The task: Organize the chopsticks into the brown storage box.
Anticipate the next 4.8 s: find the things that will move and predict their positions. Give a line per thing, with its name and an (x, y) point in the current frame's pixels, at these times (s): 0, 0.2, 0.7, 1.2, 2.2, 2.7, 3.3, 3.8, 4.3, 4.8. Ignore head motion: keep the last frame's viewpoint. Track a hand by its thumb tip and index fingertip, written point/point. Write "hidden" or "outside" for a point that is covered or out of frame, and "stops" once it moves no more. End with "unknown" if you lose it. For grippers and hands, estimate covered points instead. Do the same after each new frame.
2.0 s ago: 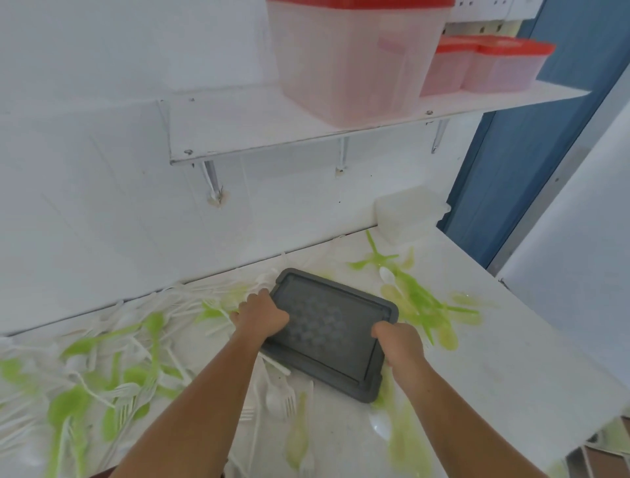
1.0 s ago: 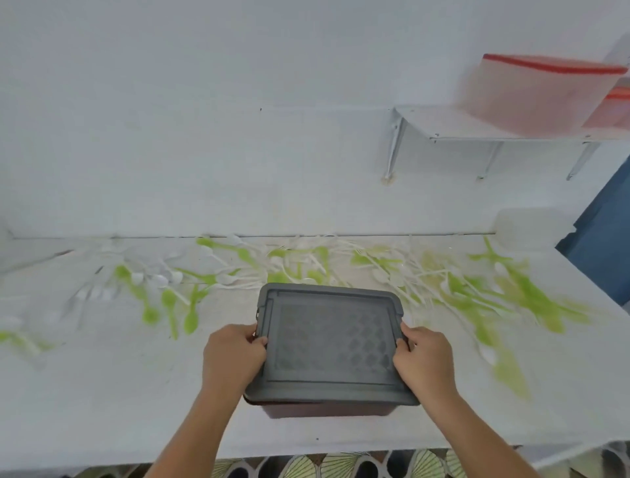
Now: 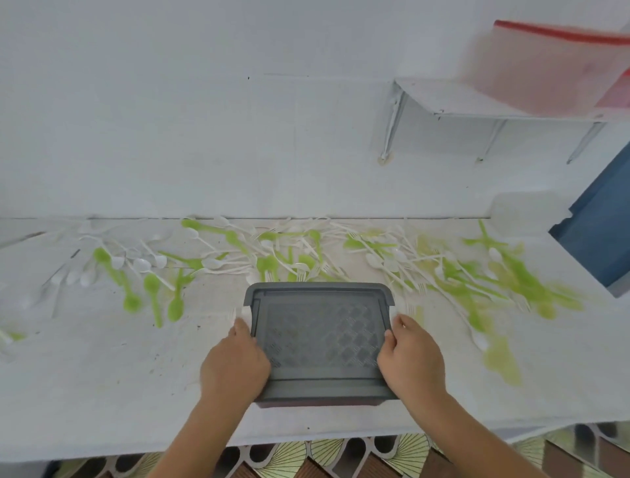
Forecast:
grey box lid: (320, 340) (322, 340) (323, 339) (324, 348) (306, 336) (528, 7) outside (513, 18) (512, 5) (506, 9)
brown storage box: (320, 402) (322, 401) (323, 401) (318, 409) (332, 430) (520, 146) outside (522, 89) (520, 76) (503, 79)
left hand: (252, 333)/(239, 322) (262, 336)/(242, 306) (245, 338)/(245, 343) (246, 330)/(241, 348) (253, 356)/(247, 337) outside outside outside/(476, 12) outside/(544, 9) (505, 5)/(511, 10)
right hand: (392, 332)/(393, 331) (388, 333)/(397, 306) (398, 333)/(389, 318) (401, 356)/(401, 352) (381, 344)/(358, 328) outside outside outside (604, 30)/(581, 30) (586, 32)/(574, 30)

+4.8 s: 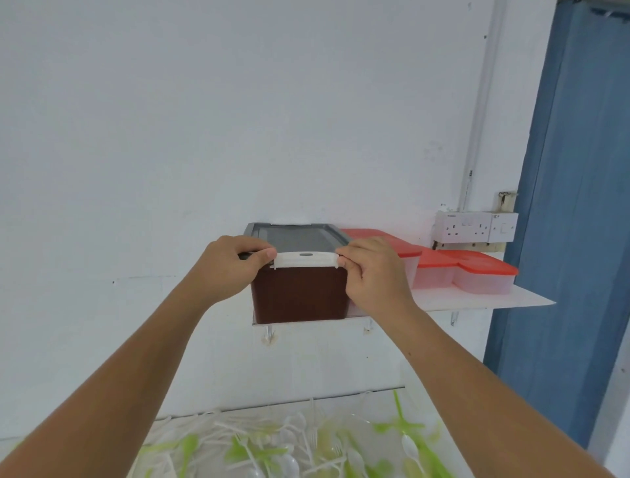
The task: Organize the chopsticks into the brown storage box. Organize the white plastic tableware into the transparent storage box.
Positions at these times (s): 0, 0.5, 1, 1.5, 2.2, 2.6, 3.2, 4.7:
grey box lid: (297, 239) (319, 241) (298, 241) (298, 241) (298, 241) (298, 241) (298, 241) hidden
large transparent container: (409, 271) (372, 285) (387, 287) (394, 286) (409, 295) (418, 294) (483, 432) outside
large rectangular red lid: (384, 239) (373, 243) (389, 241) (391, 241) (404, 253) (410, 253) (486, 344) outside
small transparent container: (433, 276) (429, 277) (426, 278) (426, 281) (455, 303) (463, 305) outside outside
small square red lid: (435, 258) (435, 258) (427, 254) (430, 256) (462, 276) (465, 276) outside outside
left hand: (269, 248)/(277, 250) (301, 246)/(303, 230) (389, 257)/(392, 249) (386, 258)/(392, 261) (415, 284)/(381, 313) (422, 247)/(405, 284) (485, 392)/(457, 396) outside
right hand: (350, 259)/(339, 258) (401, 261)/(395, 238) (448, 283)/(433, 261) (460, 280)/(442, 278) (476, 295)/(477, 279) (476, 285)/(492, 288) outside outside

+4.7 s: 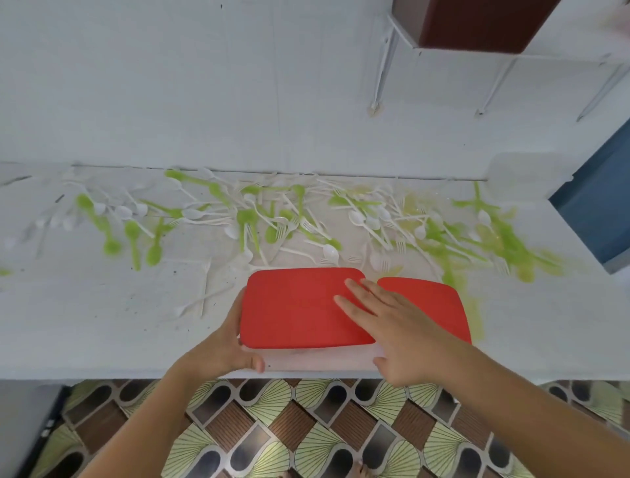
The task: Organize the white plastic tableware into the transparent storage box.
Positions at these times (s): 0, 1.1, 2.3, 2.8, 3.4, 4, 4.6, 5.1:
large transparent container: (310, 359) (311, 310) (278, 312) (265, 310) stops
large rectangular red lid: (307, 307) (330, 218) (289, 323) stops
small transparent container: (433, 340) (433, 340) (433, 340) (413, 338) (410, 352) (413, 324) (410, 321) (410, 328)
small square red lid: (431, 306) (431, 306) (431, 306) (416, 314) (413, 312) (472, 238) (406, 335) (406, 335)
left hand: (278, 368)/(264, 286) (277, 352)/(261, 306) (231, 351)/(209, 334) (376, 335)/(386, 298) (413, 351)/(386, 295) (410, 359)/(388, 350) (413, 357)/(393, 355) (417, 368)/(401, 358)
right hand: (377, 355)/(339, 294) (373, 232)/(364, 228) (338, 290)/(328, 290) (451, 342)/(434, 296) (460, 347)/(433, 297) (501, 257)/(500, 242) (453, 315)/(441, 306) (464, 298)/(452, 289)

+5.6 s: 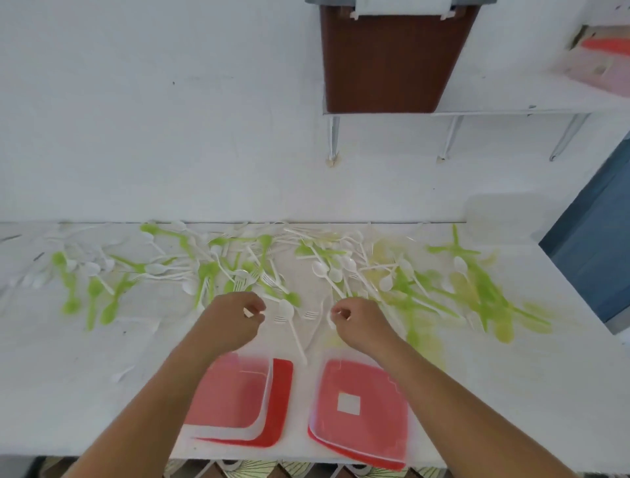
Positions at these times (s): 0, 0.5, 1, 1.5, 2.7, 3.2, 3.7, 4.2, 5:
bunch of white plastic spoons: hidden (294, 306) (271, 254) hidden (306, 254) (317, 272) (357, 258) (353, 262) (379, 260)
bunch of white plastic forks and spoons: hidden (270, 324) (252, 246) (220, 268) (272, 270) (262, 267) (288, 245) (309, 244) (332, 249)
left hand: (259, 316)/(267, 313) (254, 312)/(262, 308) (250, 254)/(250, 261) (219, 275)/(212, 286) (269, 272)/(264, 279) (265, 271)/(264, 278) (285, 253)/(281, 260) (309, 255)/(307, 261) (325, 253)/(325, 254)
right hand: (336, 315)/(330, 320) (300, 321)/(298, 322) (262, 266)/(264, 271) (297, 305)/(302, 300) (288, 268)/(286, 270) (322, 277)/(324, 281) (350, 268)/(349, 269) (359, 271)/(362, 272) (374, 249)/(372, 254)

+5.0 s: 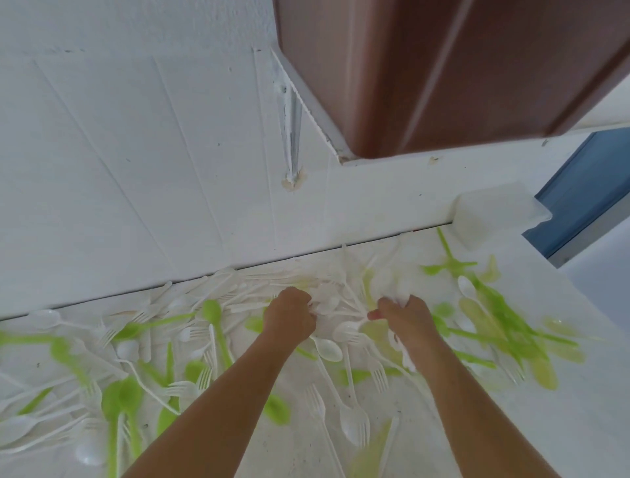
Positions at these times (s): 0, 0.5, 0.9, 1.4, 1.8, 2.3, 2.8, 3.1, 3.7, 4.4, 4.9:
bunch of white plastic spoons: (394, 320) (348, 273) (333, 284) (382, 255) (387, 225) (330, 286) (354, 260) (375, 256) (340, 270) (263, 351) outside
bunch of white plastic forks and spoons: (315, 304) (292, 271) (265, 262) (290, 285) (287, 274) (248, 248) (239, 279) (246, 287) (246, 297) (124, 350) outside
left hand: (307, 313)/(306, 313) (299, 285)/(280, 298) (271, 273)/(268, 286) (289, 301)/(284, 297) (290, 285)/(283, 288) (256, 251)/(264, 261) (262, 289)/(246, 292) (269, 300)/(260, 307) (272, 295)/(269, 304) (189, 348)/(215, 344) outside
right hand: (383, 305)/(381, 312) (345, 286)/(350, 294) (345, 299)/(345, 295) (375, 278)/(373, 281) (372, 227)/(371, 242) (332, 301)/(342, 296) (357, 287)/(355, 281) (367, 274)/(370, 285) (345, 287)/(351, 281) (230, 389)/(237, 402) outside

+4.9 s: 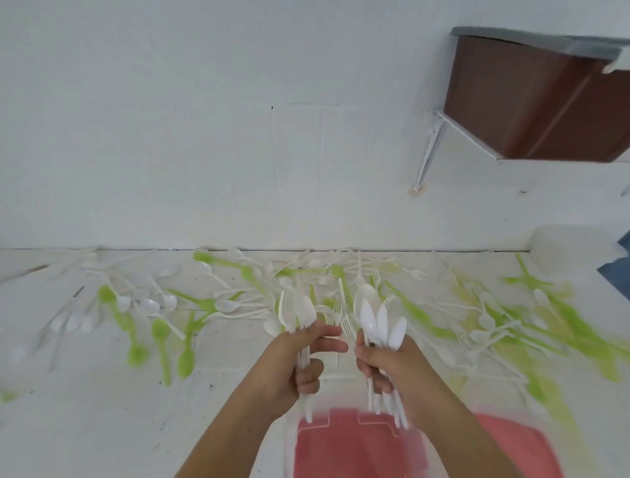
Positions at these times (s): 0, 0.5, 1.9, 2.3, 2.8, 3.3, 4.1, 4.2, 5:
bunch of white plastic spoons: (380, 330) (404, 332) (401, 327) (385, 359) (374, 375) (419, 347) (424, 332) (423, 331) (395, 340)
bunch of white plastic forks and spoons: (297, 320) (331, 359) (336, 353) (337, 356) (319, 367) (357, 385) (388, 442) (389, 445) (325, 312)
left hand: (325, 327)/(339, 340) (354, 370)/(383, 388) (359, 361)/(357, 372) (365, 359)/(371, 374) (354, 367)/(371, 370) (347, 400)/(350, 400) (358, 421)/(361, 415) (361, 424)/(363, 416) (369, 326)/(367, 335)
right hand: (354, 349)/(357, 355) (381, 353)/(382, 362) (385, 347)/(396, 368) (378, 393)/(376, 410) (358, 391)/(365, 417) (409, 361)/(403, 379) (417, 345)/(412, 364) (416, 345)/(411, 362) (381, 357)/(376, 372)

